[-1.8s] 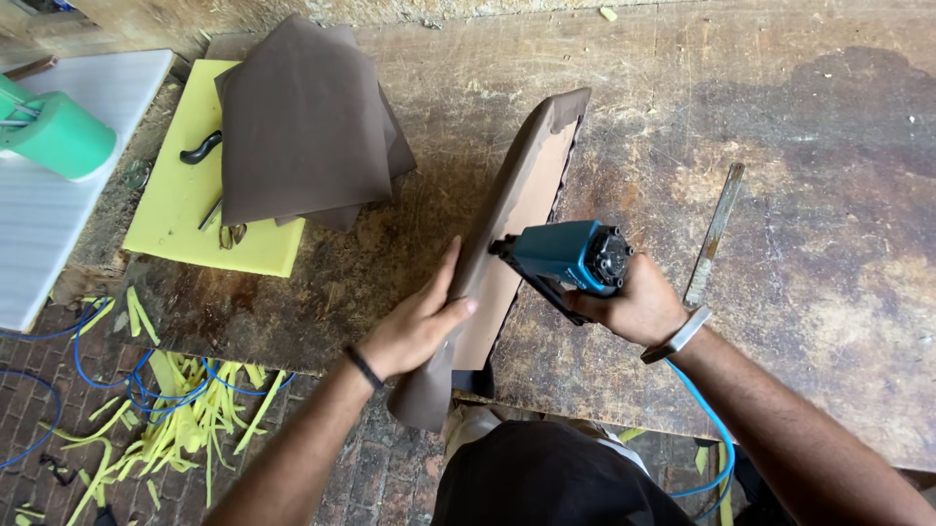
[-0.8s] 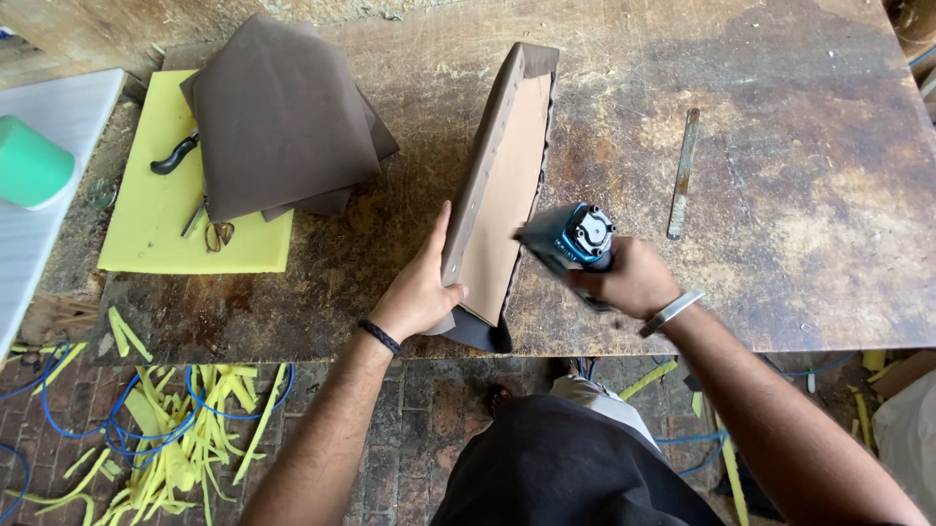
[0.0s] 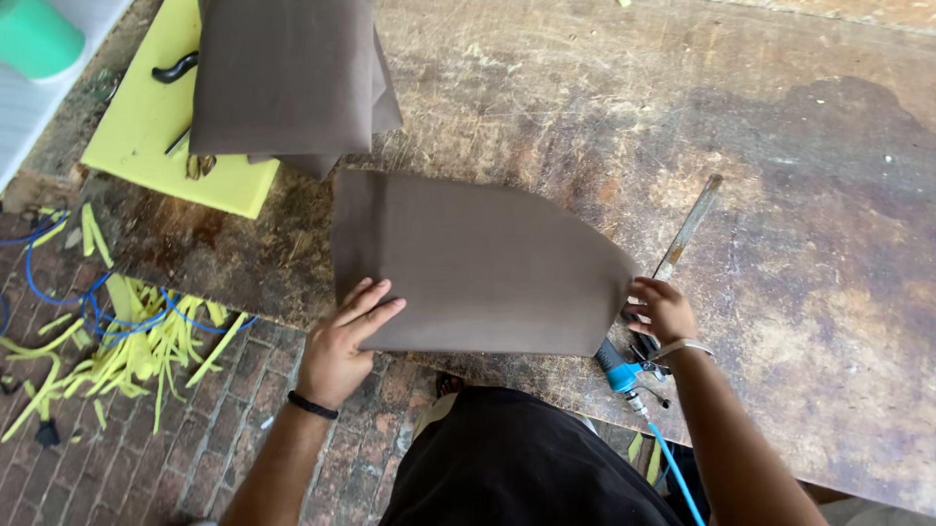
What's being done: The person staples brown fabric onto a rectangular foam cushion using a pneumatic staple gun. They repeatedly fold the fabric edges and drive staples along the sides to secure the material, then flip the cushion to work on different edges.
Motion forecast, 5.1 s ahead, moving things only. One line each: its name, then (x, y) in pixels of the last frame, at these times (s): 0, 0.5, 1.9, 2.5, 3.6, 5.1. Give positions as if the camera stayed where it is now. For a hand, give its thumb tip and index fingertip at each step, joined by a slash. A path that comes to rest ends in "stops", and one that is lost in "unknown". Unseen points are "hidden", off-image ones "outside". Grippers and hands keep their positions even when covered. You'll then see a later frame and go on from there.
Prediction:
brown fabric-covered cushion panel: (480, 266) (463, 279) (341, 245) (383, 242) (332, 238) (400, 206)
blue pneumatic staple gun: (626, 365) (626, 365) (626, 365) (626, 365) (626, 365) (619, 190)
left hand: (354, 337)/(400, 303) (350, 345)/(344, 316) (400, 128)/(448, 71) (445, 46)/(500, 95) (442, 115)/(439, 132) (528, 111)/(550, 42)
right hand: (640, 288)/(636, 281) (588, 255)/(611, 261) (480, 259)/(493, 235) (489, 137)/(497, 150) (442, 131)/(415, 107) (567, 222)/(596, 180)

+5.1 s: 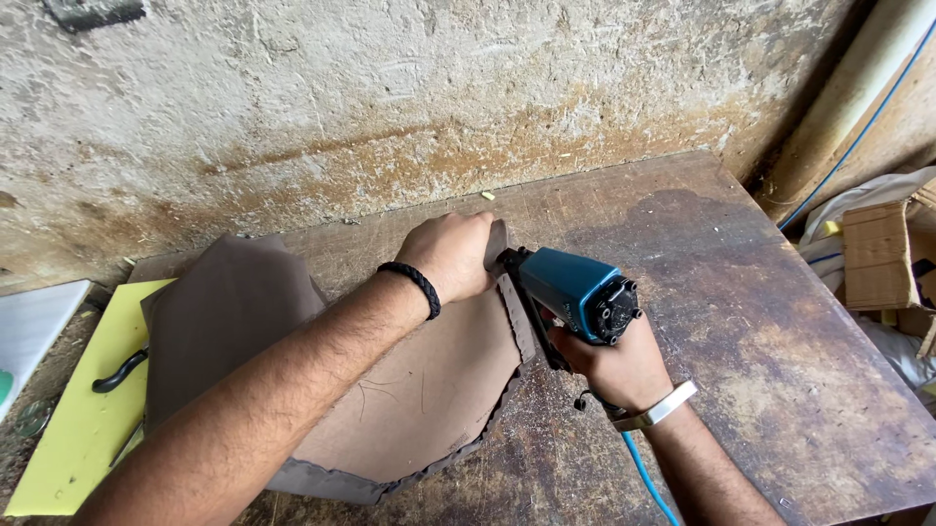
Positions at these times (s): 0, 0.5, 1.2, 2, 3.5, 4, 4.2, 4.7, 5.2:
brown fabric-covered cushion panel: (409, 383) (410, 390) (388, 367) (409, 411) (386, 412) (387, 423) (384, 437) (371, 458) (392, 431)
blue pneumatic staple gun: (576, 300) (581, 327) (600, 439) (638, 443) (638, 443) (589, 434) (465, 401) (400, 394) (559, 409)
left hand: (486, 276)/(481, 232) (480, 284)/(474, 232) (337, 364)/(323, 246) (363, 309)/(403, 302) (354, 347)/(323, 374) (351, 357)/(334, 354) (367, 362)/(358, 346) (375, 369)/(372, 326) (368, 367)/(359, 320)
right hand: (552, 336)/(555, 301) (565, 363)/(566, 338) (597, 478)/(602, 430) (431, 355)/(444, 273) (513, 393)/(524, 384) (571, 452)/(594, 448) (477, 450)/(474, 430) (428, 448)/(413, 416) (564, 443)/(580, 413)

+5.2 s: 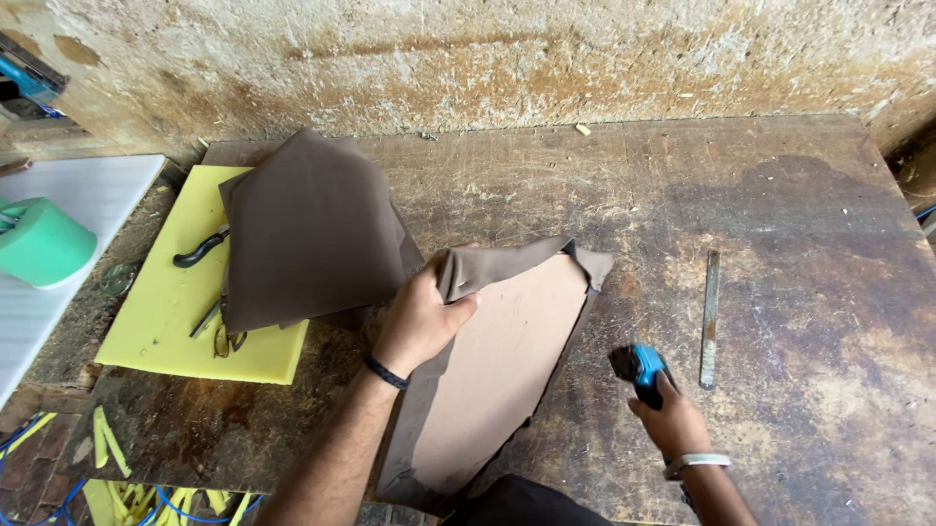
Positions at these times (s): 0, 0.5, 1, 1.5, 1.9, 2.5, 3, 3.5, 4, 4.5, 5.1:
brown fabric-covered cushion panel: (494, 365) (501, 306) (553, 269) (542, 301) (519, 296) (467, 304) (487, 295) (493, 294) (492, 290) (494, 290) (478, 282)
blue pneumatic staple gun: (643, 374) (644, 430) (691, 370) (691, 370) (691, 370) (691, 370) (643, 415) (679, 343) (690, 190) (646, 231) (629, 361)
left hand: (477, 298)/(472, 248) (426, 282)/(403, 233) (512, 368)/(493, 296) (563, 243)/(534, 165) (511, 213)/(508, 165) (491, 225)/(491, 145) (525, 208)/(527, 127) (534, 211)/(545, 124) (535, 219)/(556, 121) (535, 247)/(565, 109) (520, 197)/(518, 115)
right hand: (633, 406)/(653, 381) (627, 454)/(640, 437) (645, 203)/(590, 220) (589, 220)/(574, 237) (564, 229)/(560, 264) (522, 299)/(535, 320) (631, 443)/(647, 413) (643, 360)/(657, 361) (648, 241)/(651, 239) (614, 277)/(616, 258) (617, 389)/(637, 355)

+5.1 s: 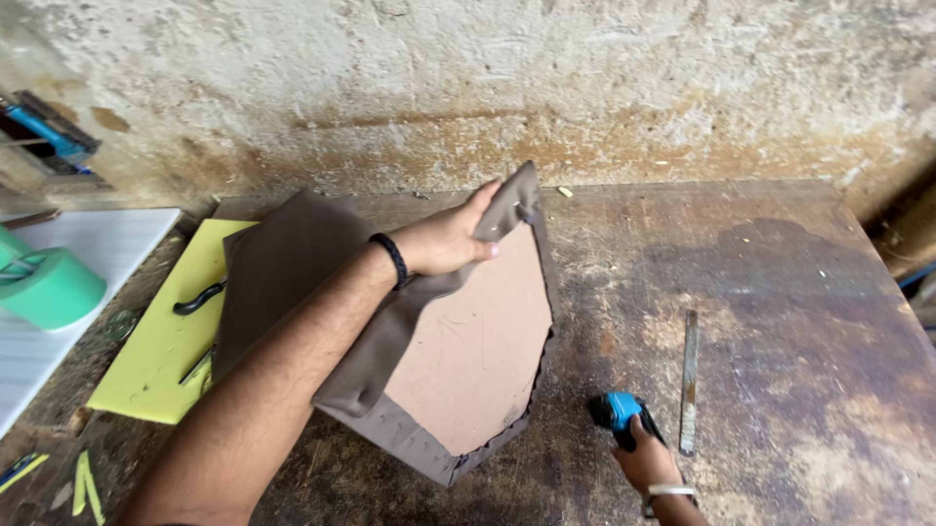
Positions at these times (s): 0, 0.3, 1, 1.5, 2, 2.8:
brown fabric-covered cushion panel: (456, 336) (481, 328) (482, 306) (499, 321) (504, 325) (500, 338)
blue pneumatic staple gun: (623, 418) (629, 416) (629, 416) (615, 434) (628, 334) (600, 315)
left hand: (497, 255)/(497, 178) (538, 246)/(539, 181) (463, 266)/(465, 228) (471, 300)/(490, 216) (488, 296)/(514, 213) (485, 314)/(521, 220)
right hand: (611, 447)/(633, 412) (554, 331)/(513, 345) (485, 288)/(480, 321) (587, 454)/(617, 420) (617, 386)/(618, 374) (586, 377)/(575, 348)

